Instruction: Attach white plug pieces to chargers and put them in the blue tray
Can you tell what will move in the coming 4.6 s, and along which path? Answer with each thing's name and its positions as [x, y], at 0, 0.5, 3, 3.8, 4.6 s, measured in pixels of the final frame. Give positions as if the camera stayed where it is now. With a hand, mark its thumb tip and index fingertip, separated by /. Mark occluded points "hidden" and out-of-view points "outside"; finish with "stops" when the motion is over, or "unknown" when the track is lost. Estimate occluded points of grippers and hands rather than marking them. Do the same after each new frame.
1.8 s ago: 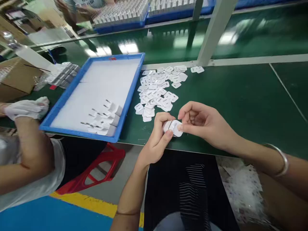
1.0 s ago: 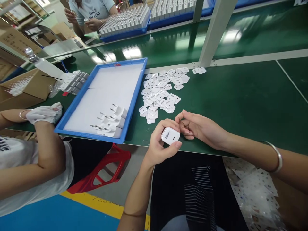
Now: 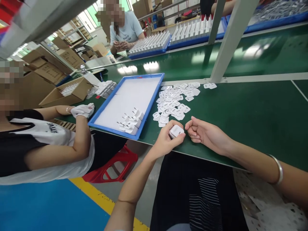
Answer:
white cube charger: [176, 133] [129, 113] hidden hidden hidden
white cube charger: hidden hidden hidden [180, 132] [178, 125]
white printed cover plate: hidden hidden hidden [186, 96] [190, 107]
left hand: [187, 135]/[181, 131] [136, 111]/[134, 111] [192, 140]/[196, 135] [187, 134]/[182, 125] [187, 129]/[181, 119]

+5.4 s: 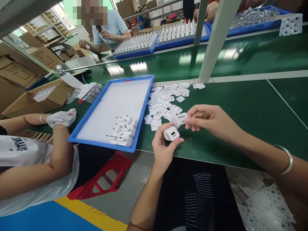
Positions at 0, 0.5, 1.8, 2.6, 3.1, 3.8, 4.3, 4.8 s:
white cube charger: [171, 134] [168, 133] [169, 134] [169, 133] [170, 134] [172, 136] [172, 140] [171, 147]
white printed cover plate: [182, 119] [174, 131] [174, 131] [174, 132] [175, 133] [174, 136] [174, 141] [173, 149]
white printed cover plate: [175, 123] [175, 123] [175, 123] [175, 123] [175, 123] [179, 125] [186, 118] [181, 123]
left hand: [184, 138]/[173, 126] [181, 138]/[171, 125] [181, 138]/[173, 125] [181, 138]/[173, 125] [183, 139]/[175, 125] [181, 145]/[175, 129] [184, 148]/[177, 132] [175, 141]/[179, 145]
right hand: [183, 122]/[189, 124] [176, 130]/[185, 137] [174, 131]/[184, 138] [175, 132]/[185, 138] [176, 133]/[187, 139] [179, 128]/[194, 136] [182, 120]/[189, 123] [177, 124]/[185, 126]

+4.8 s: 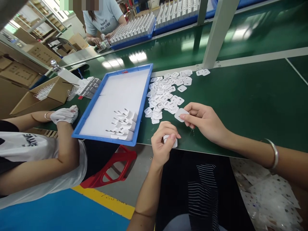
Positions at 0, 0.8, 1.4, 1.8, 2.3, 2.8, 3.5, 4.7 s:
white cube charger: [170, 141] [152, 119] [131, 107] [131, 107] hidden hidden hidden hidden
white printed cover plate: [173, 142] [154, 112] hidden hidden hidden hidden hidden hidden
white printed cover plate: [181, 115] [184, 111] [183, 112] [183, 112] [183, 110] [207, 91] [238, 66] [233, 72]
left hand: [175, 134]/[180, 138] [162, 122]/[149, 104] [144, 101]/[134, 108] [133, 89]/[132, 98] unknown
right hand: [177, 116]/[185, 117] [182, 112]/[187, 114] [181, 113]/[187, 115] [181, 113]/[188, 115] [180, 111]/[188, 112] [200, 71]/[199, 69] [230, 64]/[232, 62] outside

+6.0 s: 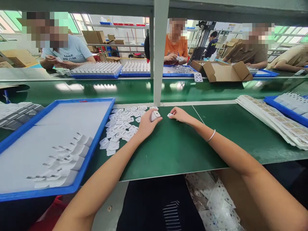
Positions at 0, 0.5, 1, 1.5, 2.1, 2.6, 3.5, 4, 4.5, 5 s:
white cube charger: [155, 116] [154, 118] [153, 118] [153, 116] [157, 118] [158, 120] stops
left hand: [160, 118]/[158, 112] [161, 118]/[156, 113] [162, 120]/[156, 117] [160, 117]/[156, 113] [163, 119]/[162, 113] [166, 123]/[165, 116] [167, 124]/[166, 116] [167, 124]/[166, 117] [167, 125]/[166, 117] [164, 122]/[167, 117]
right hand: [168, 114]/[169, 113] [166, 115]/[165, 113] [161, 119]/[160, 116] [165, 113]/[166, 115] [166, 116]/[165, 114] [167, 118]/[165, 116] [167, 118]/[166, 116] [167, 119]/[165, 118] stops

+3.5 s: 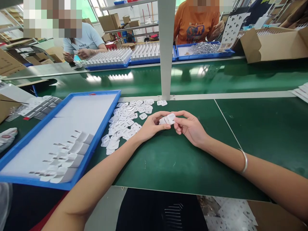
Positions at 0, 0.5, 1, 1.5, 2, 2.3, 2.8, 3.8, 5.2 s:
white printed cover plate: [170, 119] [170, 120] [170, 120] [170, 121] [170, 122] [169, 123] [169, 126] [161, 124] hidden
white cube charger: [164, 121] [163, 122] [163, 122] [164, 122] [163, 122] [164, 123] [163, 125] [160, 123] [60, 140]
left hand: [172, 127]/[173, 115] [173, 128]/[173, 117] [173, 128]/[173, 117] [169, 125]/[174, 117] [169, 127]/[174, 118] [169, 129]/[173, 119] [169, 131]/[175, 122] [155, 127]/[164, 120] [63, 135]/[59, 136]
right hand: [174, 119]/[173, 116] [173, 120]/[171, 118] [172, 121]/[171, 119] [171, 121]/[171, 120] [171, 122]/[171, 122] [170, 124]/[172, 117] [170, 127]/[171, 120] [169, 128]/[165, 118] [168, 132]/[166, 132]

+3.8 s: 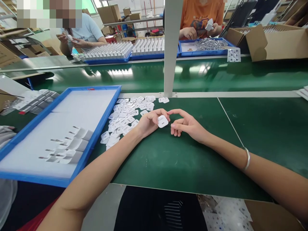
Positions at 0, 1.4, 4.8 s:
white cube charger: [162, 121] [57, 135] hidden
left hand: [157, 124]/[166, 118] [60, 130]/[56, 132] [151, 153]/[159, 146]
right hand: [171, 125]/[167, 115] [170, 129]/[167, 129] [283, 97]/[288, 95]

